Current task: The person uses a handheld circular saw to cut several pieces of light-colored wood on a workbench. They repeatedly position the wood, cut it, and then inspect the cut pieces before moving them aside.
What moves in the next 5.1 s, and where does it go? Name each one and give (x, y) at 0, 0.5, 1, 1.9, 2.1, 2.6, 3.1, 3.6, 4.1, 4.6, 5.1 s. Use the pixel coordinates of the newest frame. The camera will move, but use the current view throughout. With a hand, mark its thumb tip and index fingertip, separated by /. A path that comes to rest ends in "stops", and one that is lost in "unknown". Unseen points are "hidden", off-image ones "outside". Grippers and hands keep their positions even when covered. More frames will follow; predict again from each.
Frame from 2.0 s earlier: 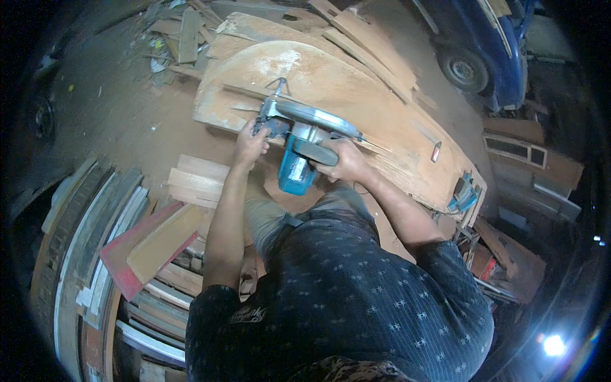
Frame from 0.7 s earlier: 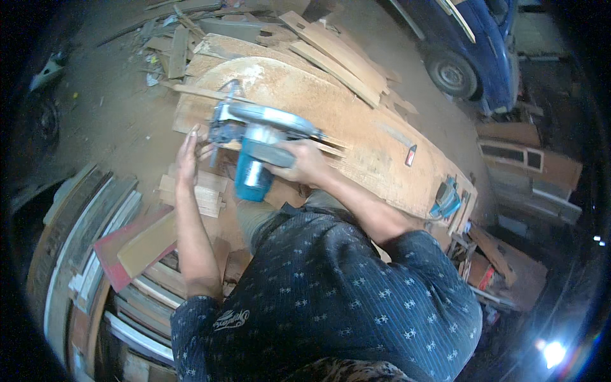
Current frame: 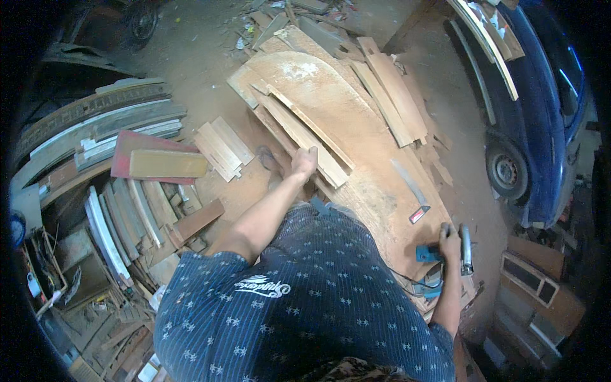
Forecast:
teal and silver circular saw: (449, 252) (432, 245) stops
light wood plank with rough stepped face: (297, 138) (286, 148) (251, 120) (170, 48) (196, 33) (189, 76) (147, 81) outside (297, 18) stops
smooth light wood plank: (311, 125) (311, 125) (316, 124) (325, 133) (325, 131) (321, 132) (320, 131) (312, 123) (272, 106) (245, 108) (200, 84)
left hand: (315, 148)/(308, 158) (294, 166)/(287, 163) (248, 121)/(254, 120) (213, 65)/(204, 64) (210, 57)/(199, 49) (200, 86)/(183, 73) (159, 73)/(147, 74) outside (248, 92)/(258, 92) (217, 92)/(227, 92) (144, 88)/(138, 85)
right hand: (444, 227)/(449, 226) (395, 227)/(398, 226) (334, 150)/(341, 140) (338, 147)/(336, 149) (339, 147)/(340, 151) (333, 150)/(335, 155) (329, 149)/(334, 155) (310, 147)/(319, 153) (252, 114)/(261, 121) (204, 90)/(209, 98) (246, 103)/(252, 96)

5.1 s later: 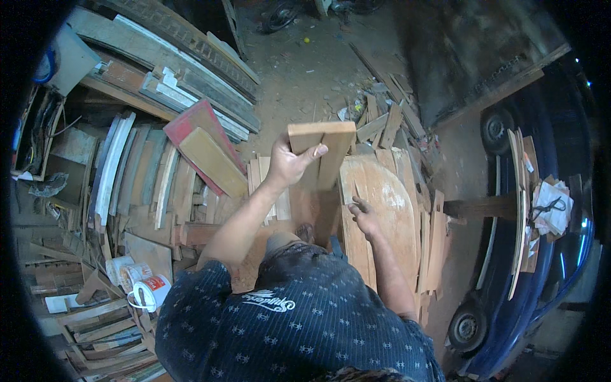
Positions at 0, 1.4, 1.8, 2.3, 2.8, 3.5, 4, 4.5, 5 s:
smooth light wood plank: (322, 153) (267, 180) stops
thick wood board with weathered grey face: hidden hidden hidden hidden hidden (215, 334) (215, 334) (267, 296) (352, 264)
left hand: (324, 150)/(314, 134) (256, 231)/(257, 236) (267, 270)/(267, 274) (267, 313)/(266, 318) (285, 316)/(282, 314) (219, 306)/(218, 306) (208, 279)/(198, 275) (243, 330)/(240, 322) (304, 331)/(299, 313)
right hand: (351, 206)/(354, 199) (373, 266)/(370, 264) (396, 287)/(402, 283) (418, 278)/(421, 275) (401, 288)/(406, 281) (352, 336)/(353, 332) (315, 366)/(317, 365) (282, 344)/(283, 344) (350, 315)/(361, 304)

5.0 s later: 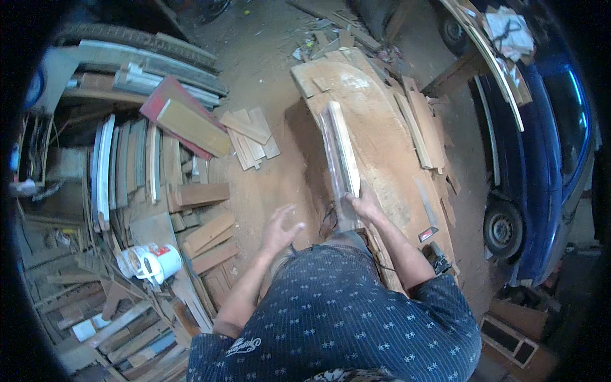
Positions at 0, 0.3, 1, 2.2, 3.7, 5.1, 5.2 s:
teal and silver circular saw: (437, 258) hidden hidden (432, 256) (398, 157) (372, 154) (372, 155)
thick wood board with weathered grey face: (341, 158) (355, 150) (341, 119) (342, 108) stops
left hand: (303, 226)/(291, 206) (267, 240)/(253, 236) (276, 247)/(274, 252) (268, 134)/(265, 140) (381, 148)/(377, 153) (355, 149)/(354, 151) (354, 149)/(353, 150)
right hand: (350, 194)/(357, 179) (383, 184)/(387, 173) (362, 155)/(368, 144) (406, 251)/(407, 252) (401, 181)/(404, 172) (374, 170)/(380, 168) (374, 171)/(380, 166)

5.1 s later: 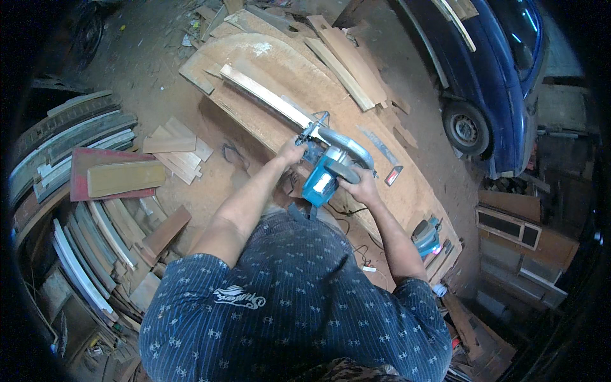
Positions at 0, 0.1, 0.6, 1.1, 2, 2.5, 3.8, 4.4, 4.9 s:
left hand: (306, 145)/(304, 143) (305, 145)/(303, 143) (305, 144)/(304, 142) (302, 144)/(302, 140) (300, 142)/(298, 137) (299, 141)/(297, 135) (299, 140)/(298, 133) stops

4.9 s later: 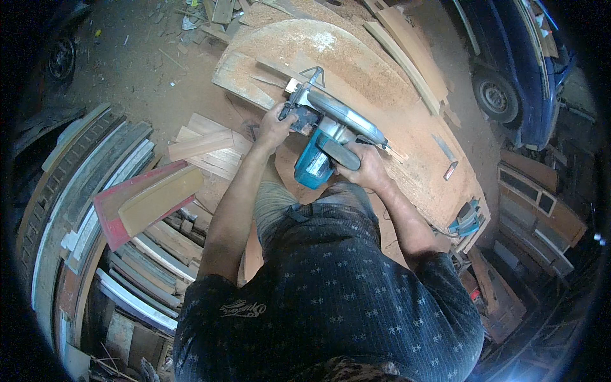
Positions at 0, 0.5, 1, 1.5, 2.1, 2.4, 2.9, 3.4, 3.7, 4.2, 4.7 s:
teal and silver circular saw: (329, 134) (328, 132) (327, 133) (317, 126) (364, 155) (424, 216) (428, 231) (426, 223) stops
thick wood board with weathered grey face: (292, 87) (292, 87) (292, 87) (292, 87) (292, 87) (305, 104) (364, 100) (376, 118) (369, 152) (313, 115) (301, 107)
left hand: (296, 117)/(295, 111) (296, 115)/(295, 110) (292, 112)/(291, 106) (283, 108)/(283, 102) (327, 129)/(323, 117) (342, 141)/(352, 117) (396, 115)/(407, 100) (376, 136)/(388, 96) (373, 178)/(398, 147) (270, 109)/(274, 98) (244, 97)/(247, 86)
right hand: (339, 167)/(342, 153) (336, 167)/(341, 152) (332, 166)/(337, 149) (320, 157)/(326, 144) (368, 194)/(370, 174) (406, 236)/(416, 223) (418, 244)/(423, 240) (419, 239)/(425, 234) (425, 233)/(428, 229) (424, 241)/(428, 233) (421, 249)/(426, 237)

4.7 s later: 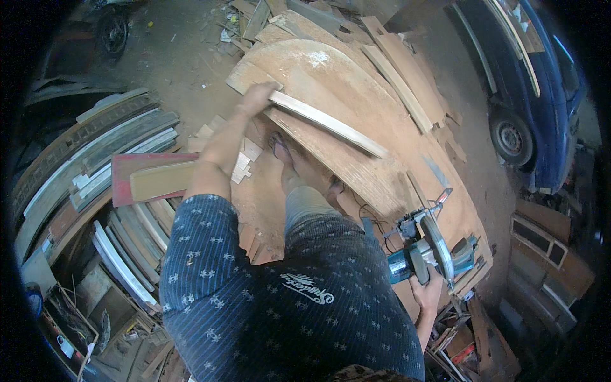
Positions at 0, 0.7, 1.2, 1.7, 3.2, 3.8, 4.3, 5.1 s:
teal and silver circular saw: (422, 252) (421, 214) (391, 182) (385, 171) (357, 160) (338, 154) (323, 149) (290, 134)
thick wood board with weathered grey face: (325, 122) (305, 103) stops
left hand: (273, 99)/(277, 90) (380, 184)/(373, 179) (368, 163)/(362, 166) (358, 157)/(352, 160) (330, 147)/(324, 149) (311, 142)/(306, 143) (295, 137)/(293, 138) (267, 122)/(264, 125)
right hand: (415, 277)/(422, 267) (421, 235)/(432, 225) (400, 201)/(404, 191) (392, 191)/(396, 179) (365, 185)/(368, 171) (344, 180)/(347, 166) (326, 178)/(328, 164) (288, 156)/(293, 145)

